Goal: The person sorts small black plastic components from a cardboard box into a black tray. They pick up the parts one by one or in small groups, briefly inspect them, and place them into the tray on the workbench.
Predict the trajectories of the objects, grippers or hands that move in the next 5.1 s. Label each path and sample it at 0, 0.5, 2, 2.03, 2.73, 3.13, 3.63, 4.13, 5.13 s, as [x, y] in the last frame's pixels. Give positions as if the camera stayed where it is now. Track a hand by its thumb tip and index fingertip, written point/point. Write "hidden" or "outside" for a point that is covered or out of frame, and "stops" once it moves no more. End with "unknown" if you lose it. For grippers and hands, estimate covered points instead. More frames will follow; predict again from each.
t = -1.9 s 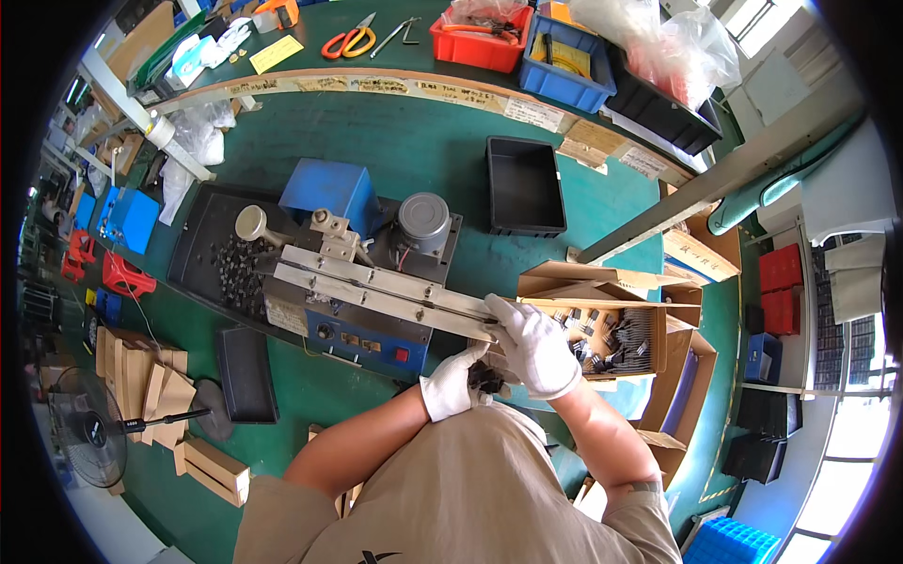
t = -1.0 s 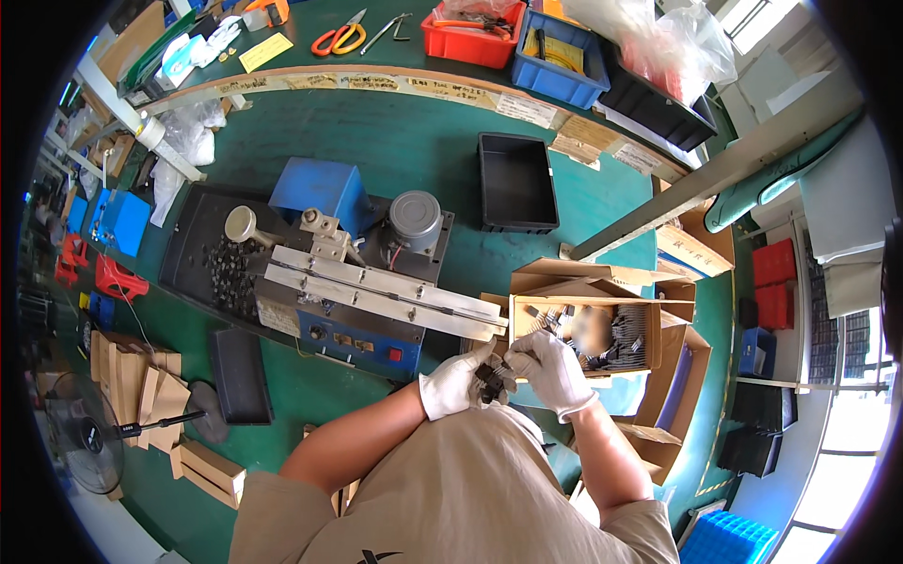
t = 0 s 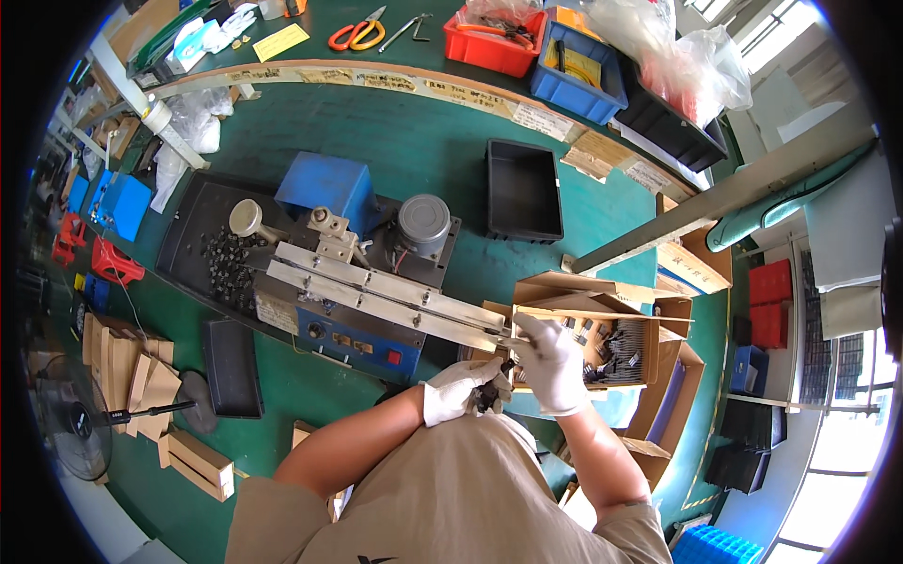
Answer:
left hand: [497, 357]/[505, 386] [489, 349]/[506, 379] [495, 349]/[516, 384] [497, 352]/[516, 385] [502, 360]/[508, 393] [496, 358]/[503, 390] [490, 352]/[504, 386] [479, 347]/[509, 376] [481, 347]/[509, 379]
right hand: [514, 343]/[519, 318] [526, 342]/[523, 331] [518, 375]/[517, 370] [518, 374]/[517, 370] [529, 347]/[526, 336] [508, 347]/[509, 327] [531, 342]/[528, 334] [506, 363]/[508, 345] [533, 347]/[519, 328]

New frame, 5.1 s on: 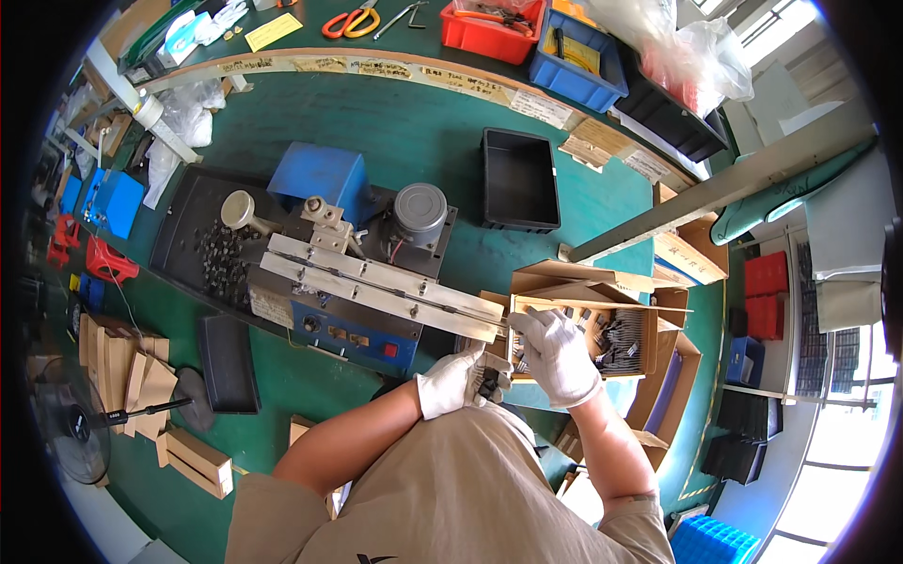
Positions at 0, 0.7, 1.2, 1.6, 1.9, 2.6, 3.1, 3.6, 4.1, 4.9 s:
left hand: [478, 338]/[508, 371] [475, 340]/[507, 368] [495, 350]/[509, 378] [486, 345]/[497, 379] [483, 345]/[496, 378] [489, 347]/[510, 372] [501, 373]/[514, 364] [496, 365]/[515, 360] [507, 371]/[525, 359] [480, 340]/[516, 363]
right hand: [532, 339]/[518, 319] [509, 364]/[502, 348] [514, 375]/[510, 360] [531, 343]/[527, 323] [522, 333]/[510, 311] [502, 382]/[497, 369] [527, 336]/[515, 319] [508, 366]/[505, 347] [515, 371]/[509, 367] [498, 387]/[494, 372]

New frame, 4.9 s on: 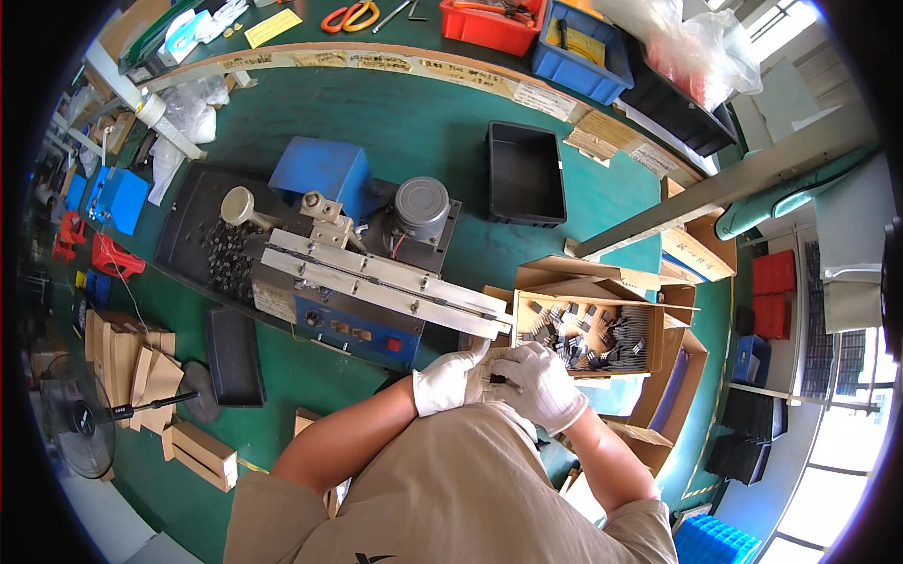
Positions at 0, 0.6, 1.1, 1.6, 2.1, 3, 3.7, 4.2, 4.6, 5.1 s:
bunch of small black components: hidden hidden hidden [572, 353] [559, 346] [546, 337] [553, 325] [557, 345] [543, 354] [525, 369]
left hand: [482, 335]/[519, 359] [483, 336]/[519, 362] [480, 337]/[512, 362] [535, 360]/[574, 340] [539, 363]/[573, 329] [537, 361]/[554, 344] [555, 325]/[561, 320] [553, 323]/[567, 326] [536, 332]/[556, 333] [530, 344]/[543, 352]
right hand: [499, 384]/[495, 368] [527, 330]/[519, 315] [517, 323]/[516, 300] [632, 377]/[630, 370] [627, 392]/[625, 385] [630, 394]/[627, 387] [623, 392]/[621, 385] [576, 364]/[585, 344] [572, 352]/[565, 354] [567, 346]/[570, 344]

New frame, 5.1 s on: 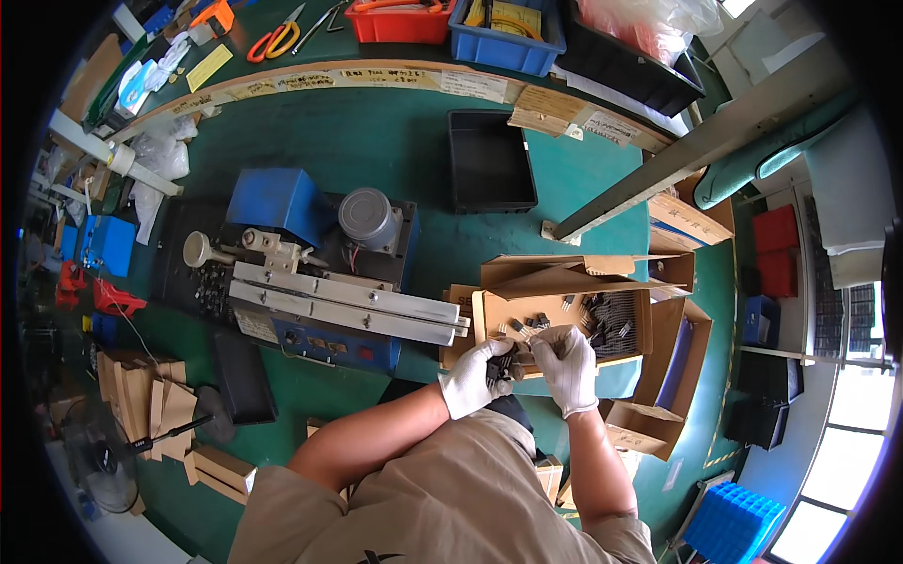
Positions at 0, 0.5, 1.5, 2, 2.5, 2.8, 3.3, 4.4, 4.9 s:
bunch of small black components: [501, 367] [464, 388] [472, 384] [487, 377] [480, 372] [481, 374] [485, 365] [464, 375] [471, 373]
left hand: [503, 341]/[518, 347] [470, 363]/[486, 375] [477, 351]/[494, 365] [491, 344]/[505, 362] [485, 344]/[495, 353] [489, 348]/[496, 349] [492, 349]/[497, 349] [474, 353]/[480, 354] [477, 350]/[483, 351]
right hand: [538, 341]/[542, 338] [492, 339]/[474, 318] [480, 379]/[490, 365] [501, 369]/[507, 360] [502, 361]/[497, 346] [503, 361]/[499, 351] [508, 334]/[508, 322] [485, 371]/[487, 349] [509, 348]/[507, 334]

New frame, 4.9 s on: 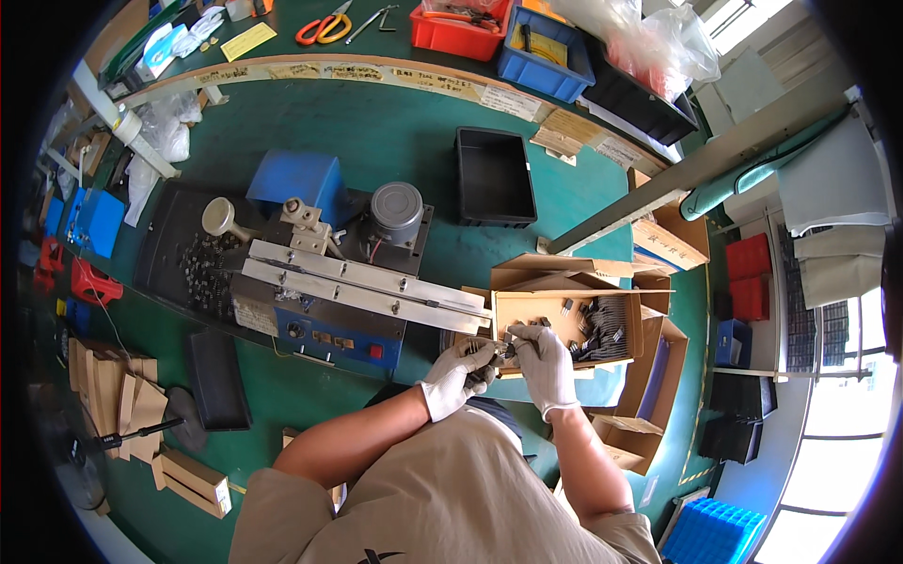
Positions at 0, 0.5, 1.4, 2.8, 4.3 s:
left hand: [490, 347]/[494, 349] [489, 344]/[492, 348] [490, 344]/[495, 348] [486, 341]/[494, 350] [481, 332]/[507, 367]
right hand: [520, 344]/[518, 332] [507, 321]/[494, 301] [521, 338]/[517, 333] [495, 323]/[485, 287] [495, 357]/[495, 344]

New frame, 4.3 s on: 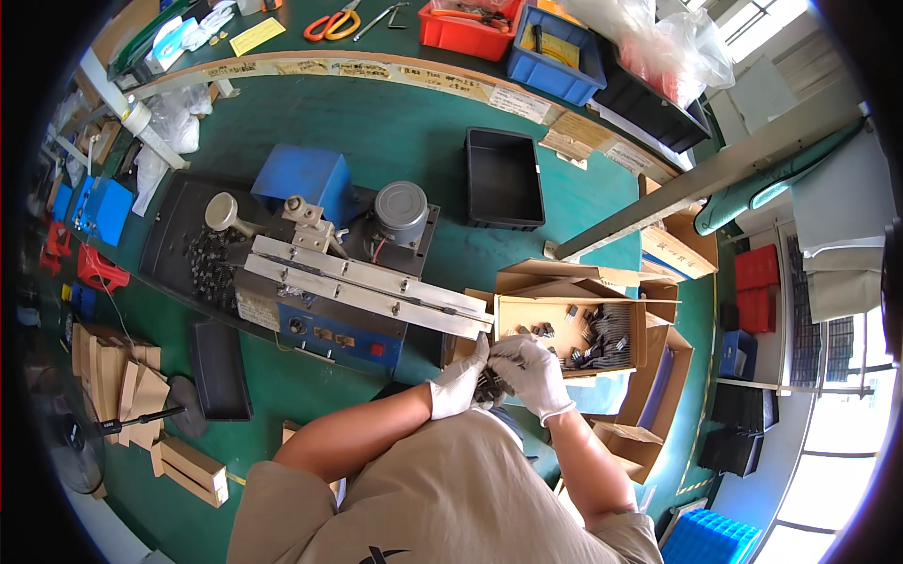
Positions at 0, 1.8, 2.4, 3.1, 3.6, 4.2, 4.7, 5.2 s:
bunch of small black components: [490, 385] [488, 370] [486, 367] [487, 370] [485, 370] [486, 377] [506, 386] [517, 380]
left hand: [483, 335]/[508, 371] [486, 335]/[502, 356] [483, 335]/[498, 356] [488, 333]/[506, 360] [484, 335]/[500, 360] [483, 332]/[507, 363] [504, 345]/[520, 372] [509, 344]/[536, 362]
right hand: [496, 361]/[497, 348] [516, 345]/[514, 326] [506, 329]/[495, 304] [504, 363]/[500, 363] [503, 332]/[498, 320] [504, 366]/[504, 358] [520, 358]/[518, 353] [528, 325]/[518, 307]

